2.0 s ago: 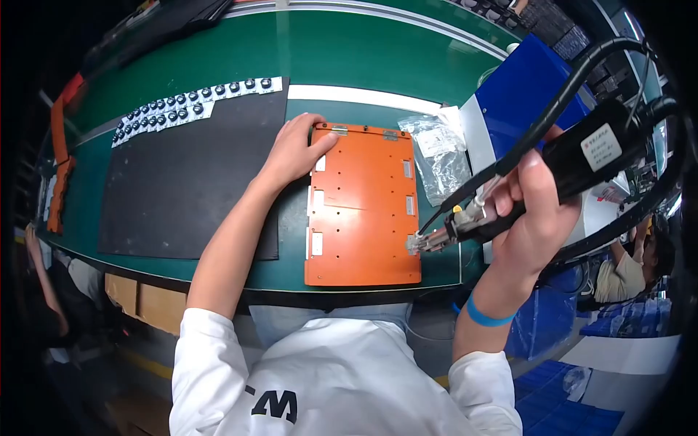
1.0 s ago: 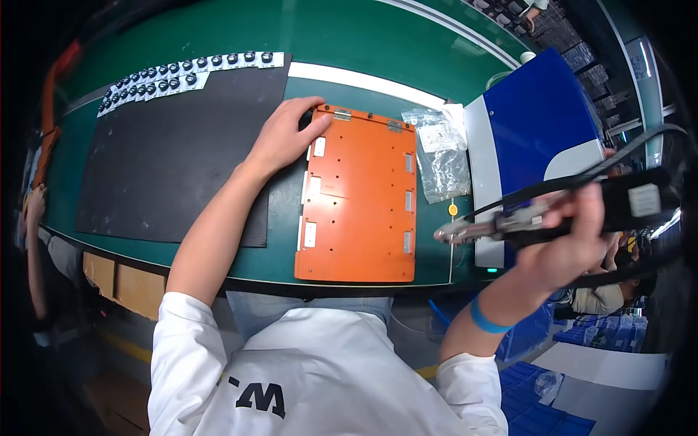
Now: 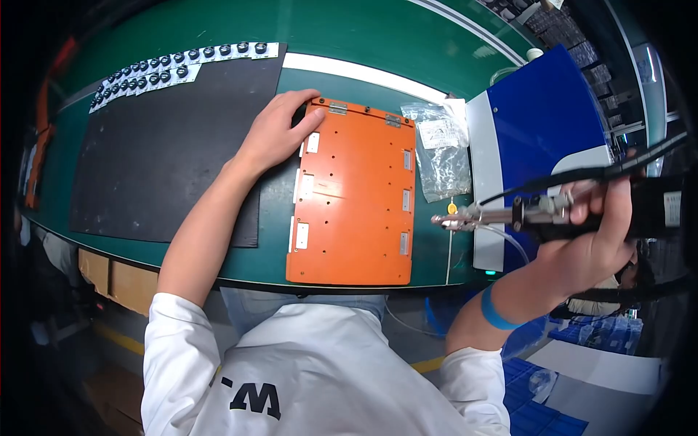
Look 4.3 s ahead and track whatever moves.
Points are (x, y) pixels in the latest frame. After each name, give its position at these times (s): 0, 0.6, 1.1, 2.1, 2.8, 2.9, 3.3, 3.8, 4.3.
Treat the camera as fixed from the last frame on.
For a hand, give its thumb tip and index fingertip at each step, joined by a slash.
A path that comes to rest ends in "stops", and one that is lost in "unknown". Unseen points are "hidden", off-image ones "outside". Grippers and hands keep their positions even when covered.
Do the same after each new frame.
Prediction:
black electric screwdriver: (578, 213) (538, 219) (561, 206) (544, 168) (531, 156) (531, 156) (524, 164) (552, 128) (521, 120)
right hand: (622, 176)/(612, 156) (562, 186)/(537, 186) (575, 173)/(586, 142) (551, 130)/(556, 112) (539, 118)/(540, 102) (538, 119)/(539, 101) (522, 121)/(527, 105) (558, 85)/(561, 75) (519, 80)/(526, 70)

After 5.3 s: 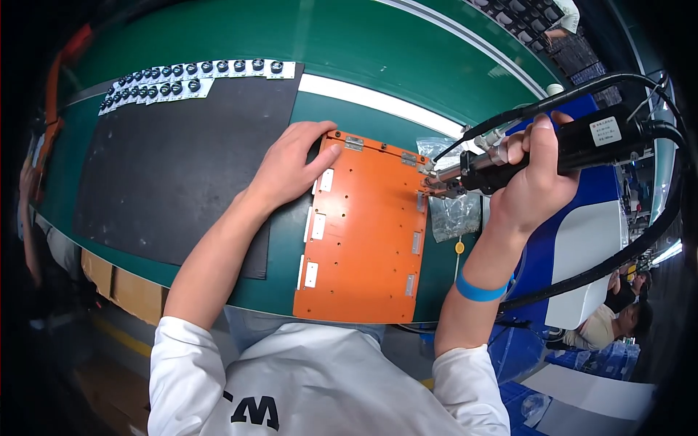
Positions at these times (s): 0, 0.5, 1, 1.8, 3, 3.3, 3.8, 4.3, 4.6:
black electric screwdriver: (534, 156) (610, 222) (447, 279) (462, 272) (572, 225) (461, 187) (451, 181) (449, 180) (432, 168)
right hand: (542, 119)/(547, 108) (633, 188)/(631, 163) (453, 248)/(491, 179) (495, 222)/(496, 154) (621, 174)/(595, 160) (467, 120)/(481, 84) (459, 121)/(470, 85) (458, 121)/(465, 89) (421, 113)/(459, 77)

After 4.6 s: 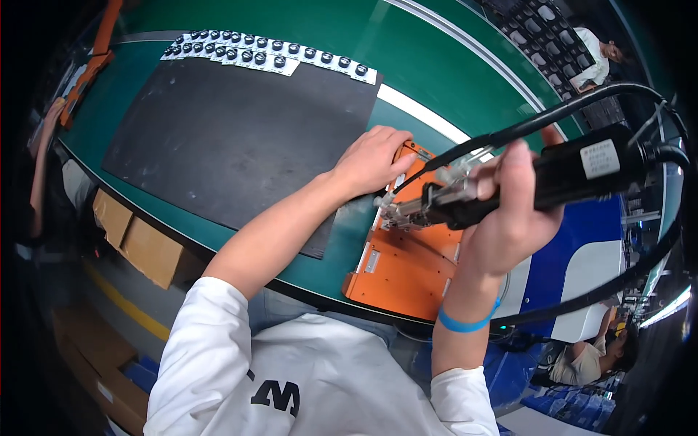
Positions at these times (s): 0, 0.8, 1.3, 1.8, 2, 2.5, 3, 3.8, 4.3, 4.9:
black electric screwdriver: (513, 187) (519, 177) (585, 196) (520, 143) (519, 141) (577, 167) (513, 124) (519, 125) (515, 126) (657, 174)
left hand: (411, 158)/(408, 138) (412, 158)/(408, 140) (412, 157)/(408, 137) (405, 156)/(410, 142) (406, 155)/(410, 142) (404, 145)/(405, 135) (404, 150)/(406, 141) (405, 150)/(406, 140) (404, 152)/(406, 142) (392, 304)/(415, 283)
right hand: (519, 149)/(538, 131) (530, 142)/(535, 125) (616, 157)/(605, 147) (529, 112)/(538, 98) (529, 113)/(535, 101) (605, 127)/(611, 113) (522, 91)/(534, 83) (526, 96)/(536, 87) (511, 88)/(523, 86) (512, 203)/(543, 179)

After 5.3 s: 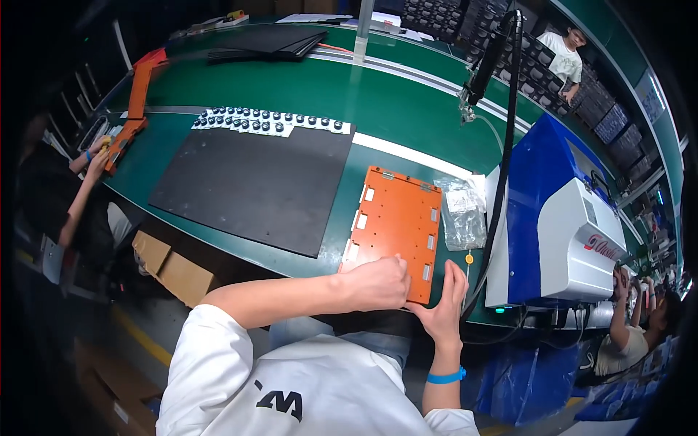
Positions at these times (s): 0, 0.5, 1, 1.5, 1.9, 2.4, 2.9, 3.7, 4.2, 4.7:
orange hinged jig lid: (394, 231) (430, 130) (423, 129) stops
square metal plate with black lens: hidden (373, 203) (373, 203) (373, 203) (375, 202) (317, 166) (311, 182) (312, 182) (290, 148) (295, 135)
square metal plate with black lens: hidden (428, 219) (430, 219) (431, 217) (431, 217) (397, 183) (381, 197) (376, 197) (394, 203) (390, 201)
left hand: (384, 285)/(391, 272) (420, 80)/(415, 73) (392, 114)/(386, 106) (386, 138)/(387, 135) (369, 197)/(352, 203) (308, 177)/(304, 177) (304, 197)/(298, 189) (301, 186)/(298, 176) (287, 153)/(291, 141) (287, 139)/(293, 125)
right hand: (406, 301)/(447, 262) (457, 277)/(474, 255) (439, 223)/(445, 232) (439, 219)/(440, 230) (441, 216)/(441, 228) (406, 193)/(414, 198) (394, 211)/(400, 207) (379, 214)/(380, 207) (395, 212)/(407, 204) (387, 208)/(401, 204)

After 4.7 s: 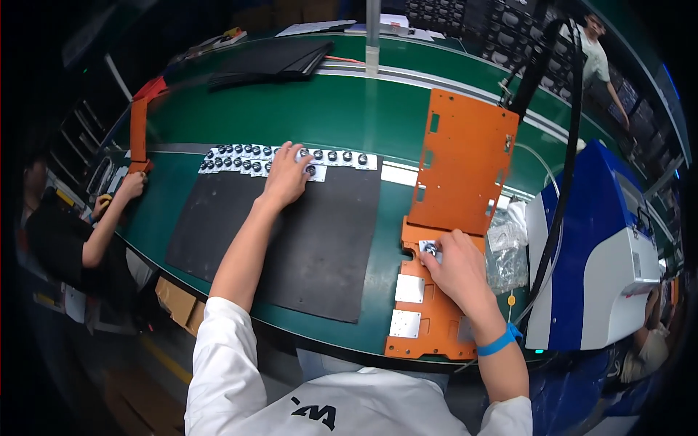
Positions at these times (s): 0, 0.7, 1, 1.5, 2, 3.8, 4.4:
square metal plate with black lens: (430, 251) (385, 216) (327, 174) (324, 170) stops
square metal plate with black lens: (410, 289) (410, 289) (410, 289) (410, 289) (406, 272) (338, 171) (338, 171)
square metal plate with black lens: (471, 292) (471, 292) (471, 292) (471, 292) (483, 287) (448, 280) (355, 179)
left hand: (306, 176)/(310, 160) (374, 219)/(383, 200) (320, 175)/(326, 158) (339, 199)/(339, 183) (396, 270)/(380, 273) (437, 291)/(446, 267) (346, 181)/(359, 164)
right hand: (426, 255)/(441, 248) (495, 331)/(497, 324) (490, 340)/(492, 334) (492, 330)/(493, 325) (486, 294)/(492, 299) (492, 332)/(492, 327) (494, 333)/(494, 329)

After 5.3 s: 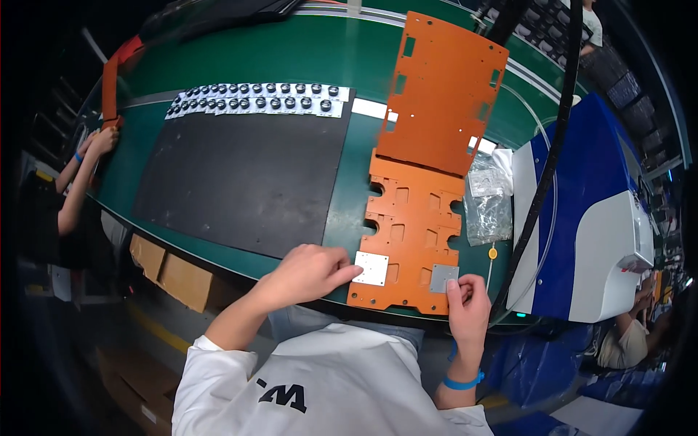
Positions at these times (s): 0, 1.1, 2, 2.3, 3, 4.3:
square metal plate with black lens: (370, 268) (276, 196) (170, 127) (168, 127) (162, 127) hidden
square metal plate with black lens: (444, 279) (409, 235) (409, 235) (409, 235) (359, 205) (174, 125)
left hand: (356, 269)/(337, 269) (281, 202)/(282, 177) (166, 130)/(172, 112) (191, 130)/(189, 118) (339, 209)/(348, 186) (171, 126)/(177, 112)
right hand: (456, 282)/(461, 286) (484, 289)/(488, 280) (476, 297)/(478, 293) (477, 303)/(477, 297) (469, 300)/(468, 295) (472, 297)/(471, 292)

